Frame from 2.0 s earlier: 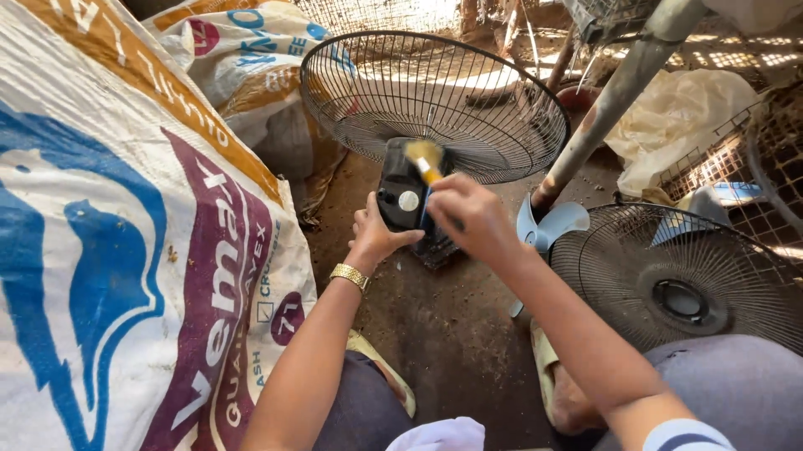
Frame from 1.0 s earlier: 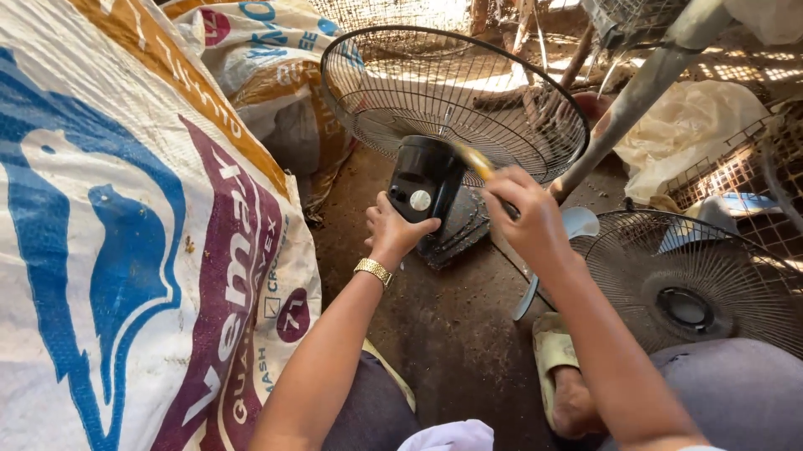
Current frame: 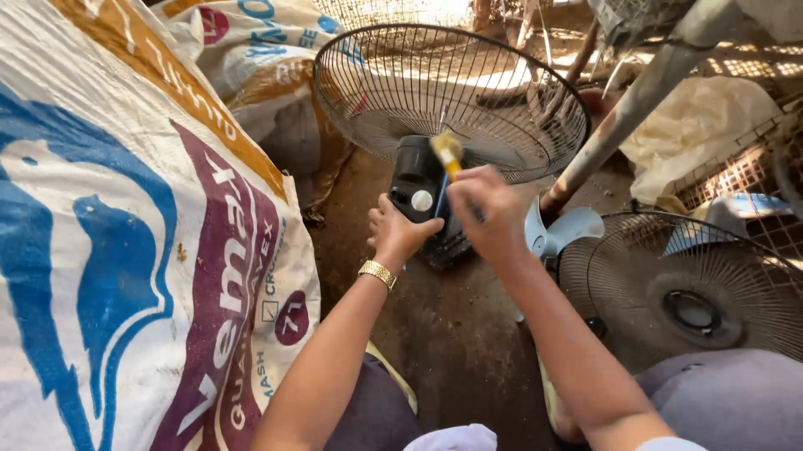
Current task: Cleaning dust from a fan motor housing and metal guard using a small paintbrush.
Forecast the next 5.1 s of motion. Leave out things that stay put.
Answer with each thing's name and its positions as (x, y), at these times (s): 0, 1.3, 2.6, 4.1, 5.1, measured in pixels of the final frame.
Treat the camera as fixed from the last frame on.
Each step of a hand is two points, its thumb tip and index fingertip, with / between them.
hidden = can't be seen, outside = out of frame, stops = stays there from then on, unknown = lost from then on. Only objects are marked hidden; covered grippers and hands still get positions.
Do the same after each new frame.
small paintbrush with yellow and black handle: (454, 169) (446, 188) (403, 276) (426, 242) (483, 220)
left hand: (443, 223)/(384, 198) (434, 240)/(384, 196) (362, 185)/(376, 203) (368, 187)/(377, 207) (412, 198)/(402, 210)
right hand: (449, 191)/(447, 193) (457, 179)/(448, 188) (401, 297)/(399, 298) (422, 272)/(422, 271) (502, 230)/(491, 238)

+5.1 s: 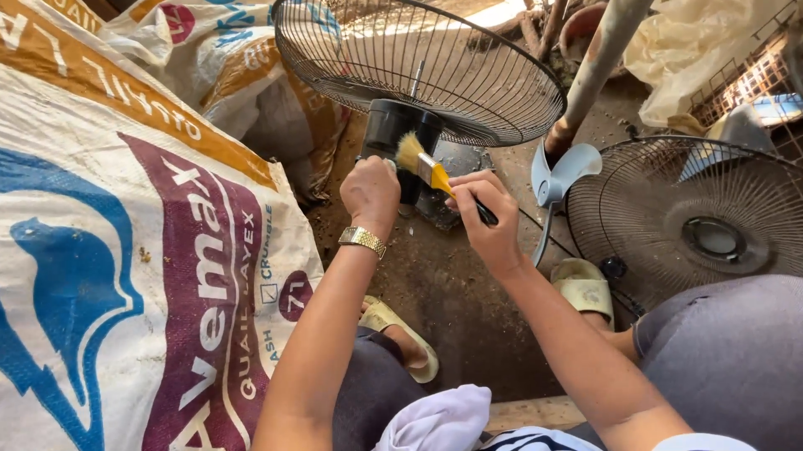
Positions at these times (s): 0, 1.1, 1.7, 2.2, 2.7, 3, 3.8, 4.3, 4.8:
small paintbrush with yellow and black handle: (440, 178) (408, 172) (385, 210) (383, 225) (418, 184) (411, 162) (500, 129) (535, 124) (571, 55)
black electric fan with motor housing and rear wire guard: (406, 110) (409, 109) (408, 108) (406, 106) (408, 107) (409, 110) (417, 103) (422, 91) (421, 92)
left hand: (388, 164)/(380, 178) (375, 171)/(378, 189) (352, 192)/(367, 177) (353, 194)/(367, 177) (354, 193)/(368, 180) (381, 169)/(375, 180) (402, 154)/(382, 157) outside/(393, 1) outside
right hand: (460, 186)/(451, 195) (421, 176)/(421, 193) (390, 233)/(397, 242) (383, 237)/(394, 247) (432, 191)/(425, 205) (419, 181)/(417, 184) (517, 134)/(514, 132) (558, 137)/(551, 133) (601, 65)/(592, 67)

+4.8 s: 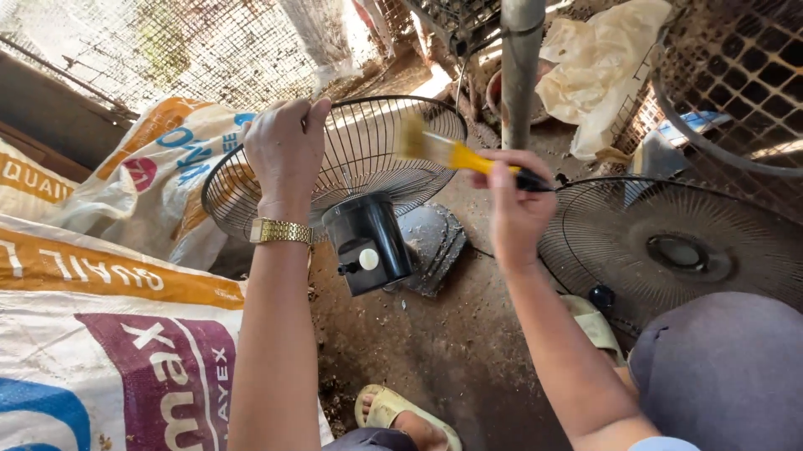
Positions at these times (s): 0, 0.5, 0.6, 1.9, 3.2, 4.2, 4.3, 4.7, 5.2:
small paintbrush with yellow and black handle: (467, 157) (478, 149) (501, 175) (443, 190) (504, 132) (467, 182) (462, 213) (428, 220) (409, 229)
right hand: (494, 161)/(488, 162) (502, 149)/(501, 149) (514, 173)/(514, 172) (468, 204)/(464, 206) (521, 143)/(516, 145) (497, 198)/(491, 204) (480, 216)/(475, 221) (436, 242)/(432, 240) (417, 258)/(411, 257)

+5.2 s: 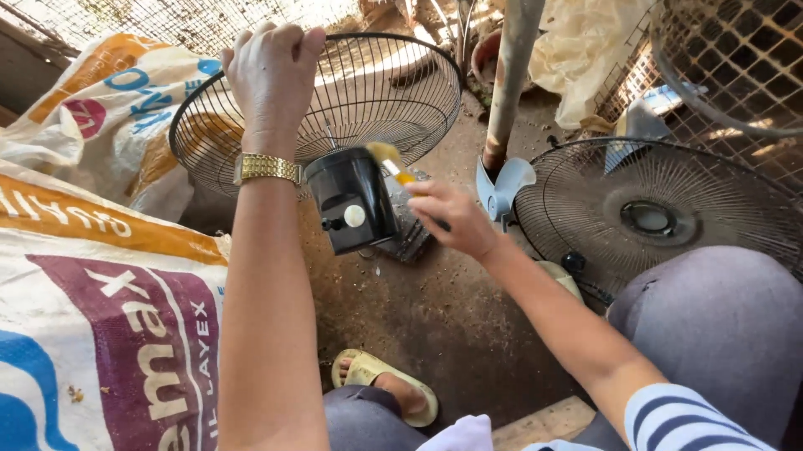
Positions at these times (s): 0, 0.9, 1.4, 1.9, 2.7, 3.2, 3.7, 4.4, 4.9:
small paintbrush with yellow and black handle: (405, 179) (428, 170) (416, 153) (402, 176) (509, 118) (485, 99) (507, 102) (399, 102) (391, 90)
black electric fan with motor housing and rear wire guard: (340, 157) (337, 157) (340, 151) (342, 156) (340, 153) (335, 149) (329, 160) (323, 166) (324, 166)
left hand: (323, 28)/(303, 68) (317, 29)/(303, 63) (319, 26)/(302, 58) (322, 25)/(302, 63) (317, 21)/(307, 66) (315, 22)/(303, 53) (287, 133)/(197, 65) stops
right hand: (412, 210)/(406, 208) (429, 192)/(423, 185) (420, 181)/(414, 164) (411, 214)/(402, 209) (501, 154)/(494, 159) (502, 127)/(501, 124) (552, 119)/(541, 122) (405, 149)/(398, 133) (398, 142)/(385, 130)

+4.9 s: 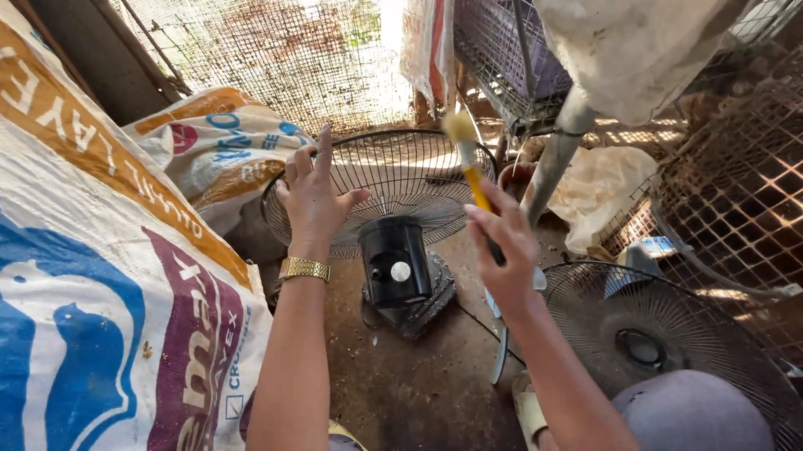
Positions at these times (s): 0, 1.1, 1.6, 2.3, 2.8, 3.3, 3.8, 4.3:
small paintbrush with yellow and black handle: (476, 182) (359, 141) (478, 158) (462, 198) (443, 252) (434, 246) (433, 248) (452, 236)
right hand: (468, 218)/(464, 207) (350, 132)/(350, 136) (481, 148)/(476, 153) (484, 214)/(476, 215) (450, 257)/(444, 258) (443, 264)/(438, 256) (436, 277)/(428, 266) (445, 273)/(440, 259)

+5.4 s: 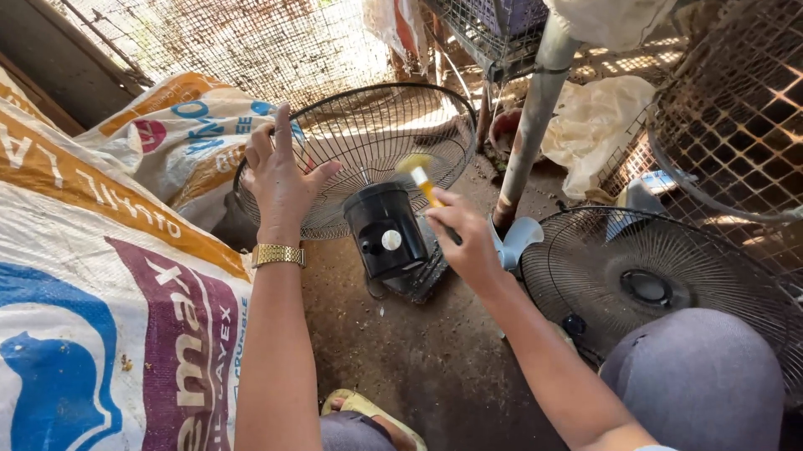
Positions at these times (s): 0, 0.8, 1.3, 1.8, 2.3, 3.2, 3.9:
small paintbrush with yellow and black handle: (430, 193) (407, 210) (402, 206) (413, 191) (493, 152) (369, 211) (361, 221)
left hand: (343, 164)/(285, 107) (344, 165)/(287, 104) (343, 168)/(286, 105) (344, 167)/(286, 105) (318, 142)/(265, 101) (306, 170)/(247, 137) (306, 168)/(248, 134)
right hand: (426, 219)/(424, 211) (410, 241)/(405, 238) (407, 241)/(399, 241) (427, 225)/(414, 224) (493, 186)/(491, 182) (390, 258)/(370, 256) (366, 258)/(362, 256)

